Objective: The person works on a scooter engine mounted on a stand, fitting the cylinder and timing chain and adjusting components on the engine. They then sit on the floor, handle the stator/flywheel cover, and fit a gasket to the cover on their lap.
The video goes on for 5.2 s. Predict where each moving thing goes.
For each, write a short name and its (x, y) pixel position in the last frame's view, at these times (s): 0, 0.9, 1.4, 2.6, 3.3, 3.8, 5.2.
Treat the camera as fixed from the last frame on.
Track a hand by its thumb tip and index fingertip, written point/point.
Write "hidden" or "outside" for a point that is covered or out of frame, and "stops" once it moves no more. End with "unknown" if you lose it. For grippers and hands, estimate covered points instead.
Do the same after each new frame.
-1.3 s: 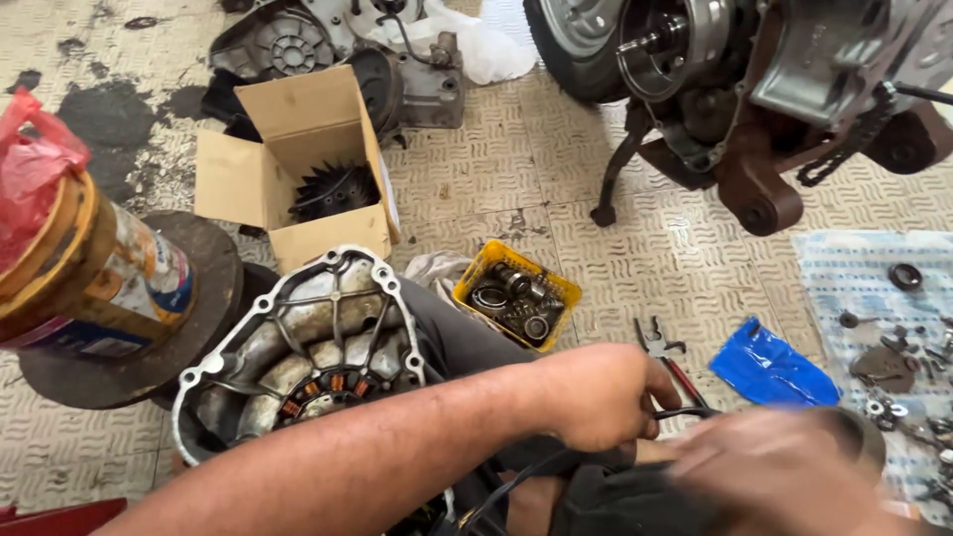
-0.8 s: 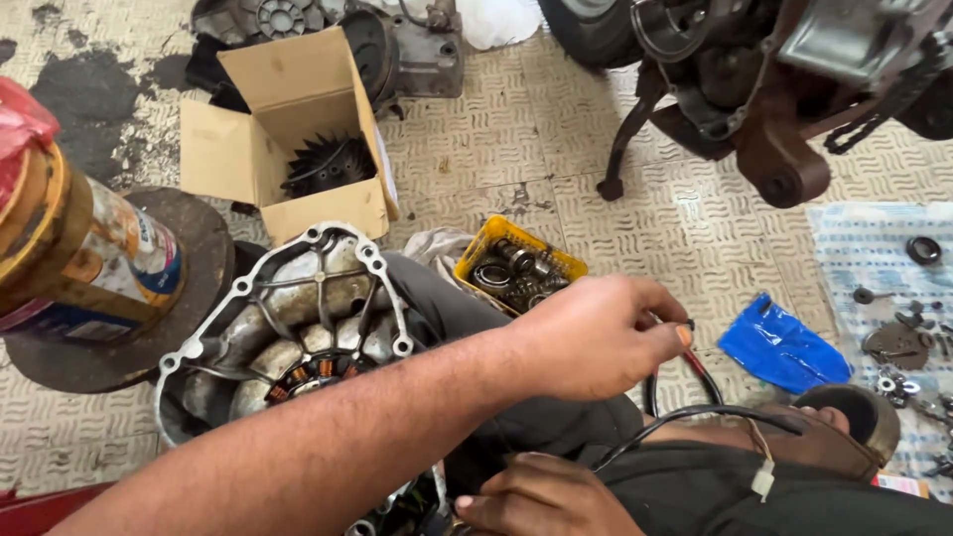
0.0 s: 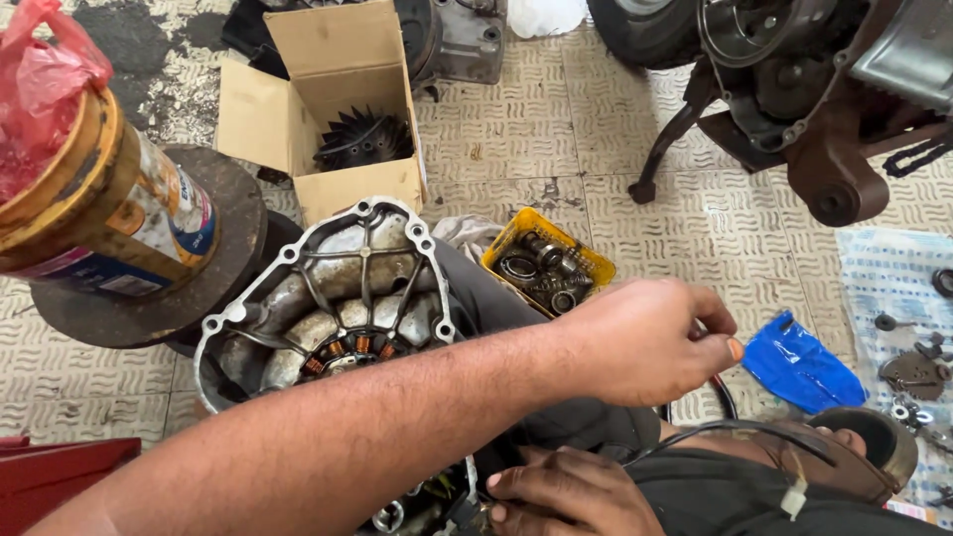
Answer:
metal stator cover with copper coils and cable: (340, 362) (366, 361) (362, 346) (375, 363) (373, 366) (375, 365) (216, 310)
left hand: (736, 355)/(721, 336) (532, 503)/(526, 468) (523, 493)/(521, 473) (137, 282)/(117, 324) (344, 288)/(312, 254) (341, 287)/(317, 260) outside
right hand: (508, 531)/(505, 503) (548, 476)/(526, 466) (539, 459)/(532, 463) (530, 491)/(529, 493) (523, 528)/(518, 513) (515, 530)/(514, 507) (539, 529)/(532, 486)

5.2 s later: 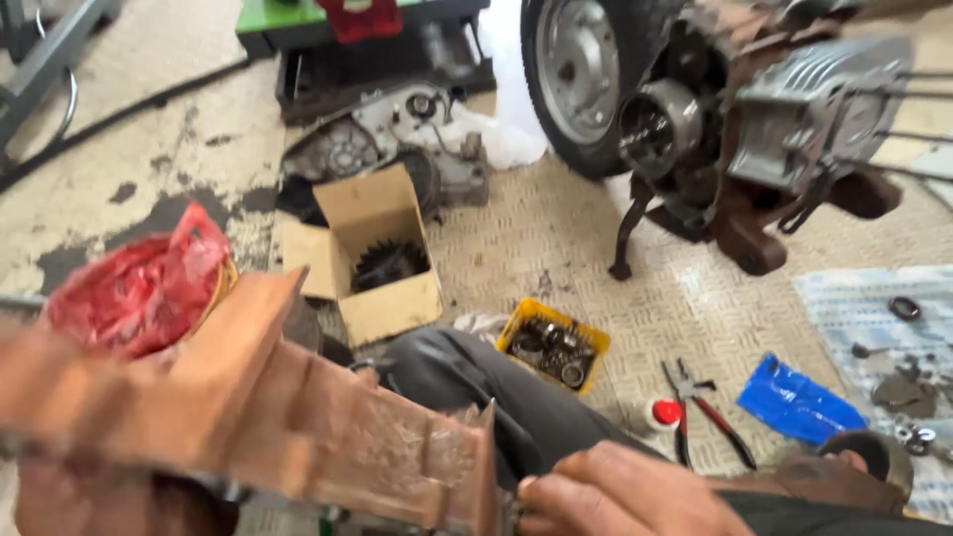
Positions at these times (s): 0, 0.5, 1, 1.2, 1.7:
metal stator cover with copper coils and cable: (276, 409) (330, 414) (406, 480) (419, 491) (416, 497)
right hand: (543, 530)/(532, 496) (554, 416)/(556, 394) (551, 460)/(549, 436) (559, 468)/(557, 450) (553, 463)/(557, 444)

